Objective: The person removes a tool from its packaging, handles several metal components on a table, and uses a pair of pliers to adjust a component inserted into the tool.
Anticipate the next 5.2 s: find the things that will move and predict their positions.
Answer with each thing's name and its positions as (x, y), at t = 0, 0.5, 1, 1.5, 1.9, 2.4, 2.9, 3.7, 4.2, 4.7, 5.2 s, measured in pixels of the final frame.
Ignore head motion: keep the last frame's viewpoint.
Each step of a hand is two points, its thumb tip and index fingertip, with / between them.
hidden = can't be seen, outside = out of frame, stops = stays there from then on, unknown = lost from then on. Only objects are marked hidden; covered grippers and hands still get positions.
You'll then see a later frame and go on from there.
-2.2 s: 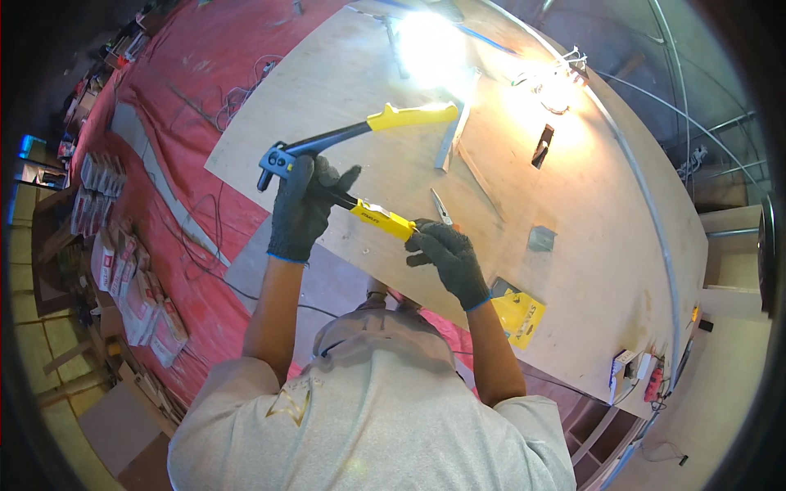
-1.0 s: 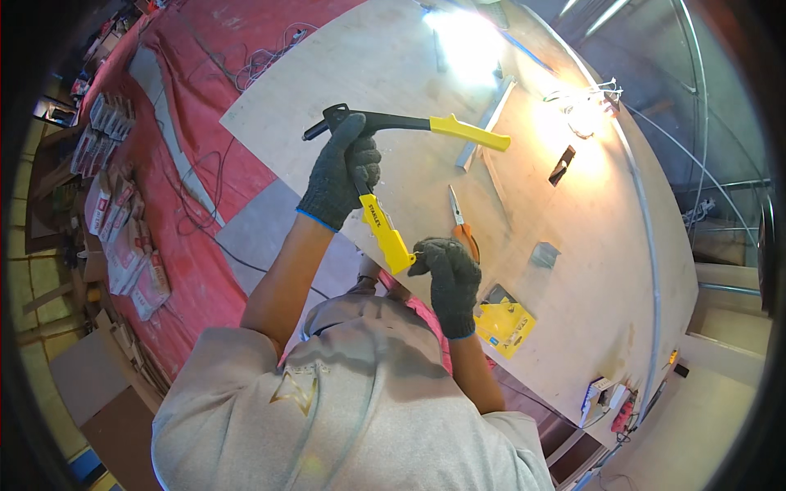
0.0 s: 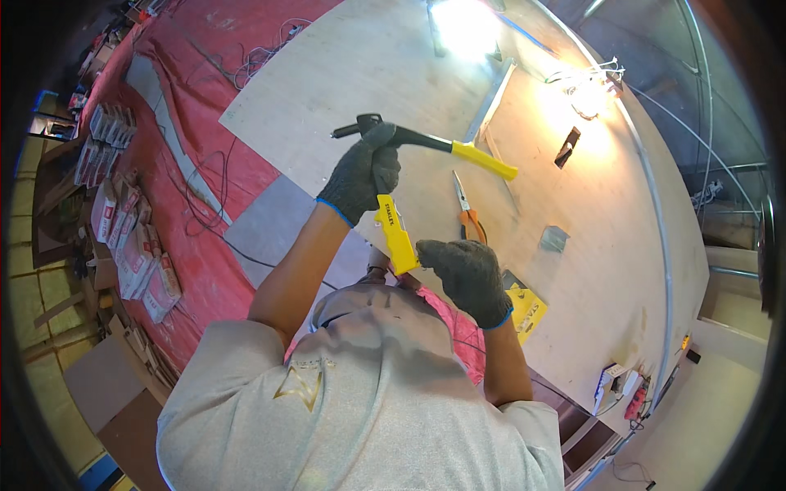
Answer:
black hand riveter with yellow grips: (393, 142) (411, 138) (415, 138) (408, 139) (402, 142) (398, 142) (405, 146) (419, 151) (443, 183) (413, 144) (421, 144)
small metal wire clip: (419, 261) (417, 246) (416, 232) (414, 237) (410, 240) hidden hidden (415, 240) (400, 252) (428, 238) (423, 229)
left hand: (391, 128)/(396, 141) (405, 127)/(414, 144) (405, 124)/(418, 146) (393, 124)/(404, 148) (386, 128)/(400, 148) (384, 127)/(404, 145) (388, 137)/(405, 149) (406, 137)/(420, 154) (428, 166)/(443, 182) (394, 128)/(407, 158) (408, 130)/(412, 161)
right hand: (432, 269)/(424, 251) (443, 238)/(434, 232) (428, 234)/(423, 227) (427, 241)/(424, 227) (420, 247)/(421, 229) (421, 249)/(421, 229) (421, 252)/(424, 233) (417, 251)/(422, 228) (430, 240)/(424, 228) (443, 235)/(440, 230) (437, 230)/(434, 222)

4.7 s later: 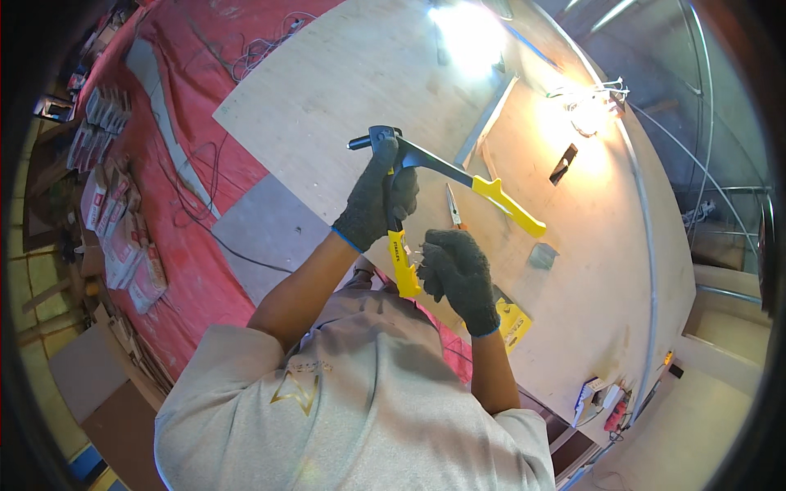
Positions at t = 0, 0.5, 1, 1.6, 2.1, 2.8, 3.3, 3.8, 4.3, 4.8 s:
black hand riveter with yellow grips: (409, 158) (417, 160) (419, 166) (409, 175) (420, 183) (354, 142) (356, 150) stops
small metal wire clip: (418, 254) (413, 244) (409, 239) (405, 247) (413, 254) hidden hidden hidden hidden hidden
left hand: (390, 140)/(402, 173) (405, 145)/(407, 176) (407, 153)/(412, 176) (389, 153)/(392, 194) (408, 162)/(418, 189) (345, 133)/(356, 147) (360, 166)/(349, 166) (401, 216)/(406, 206) (404, 236)/(404, 220) (388, 283)/(395, 270)
right hand: (433, 252)/(430, 246) (427, 247)/(425, 238) (421, 247)/(417, 241) (417, 258)/(409, 249) (431, 245)/(420, 246) (409, 240)/(417, 226) (405, 219)/(412, 211) (421, 236)/(430, 225) (414, 234)/(412, 223) (402, 280)/(403, 267)

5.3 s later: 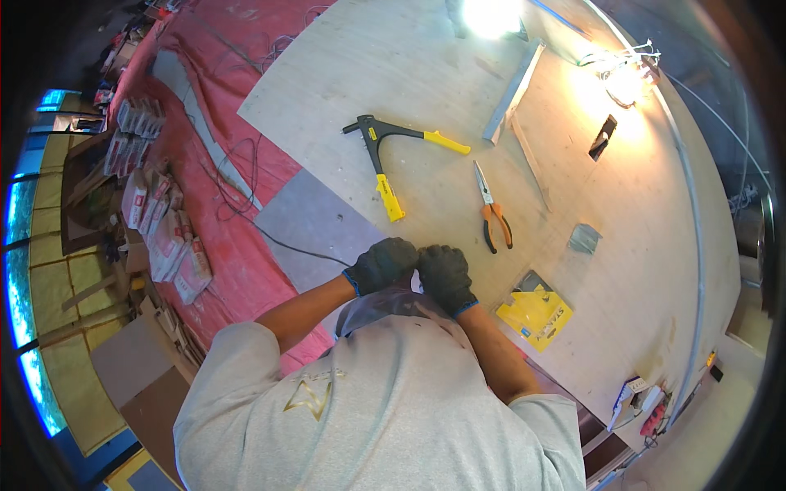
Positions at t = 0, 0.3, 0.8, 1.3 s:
small metal wire clip: hidden (413, 236) (413, 210) (412, 185)
left hand: (410, 266)/(415, 260) (395, 227)/(397, 222) (388, 181)/(379, 187) (393, 202)/(372, 198)
right hand: (426, 266)/(422, 258) (425, 247)/(417, 232) (398, 188)/(390, 191) (413, 188)/(412, 195)

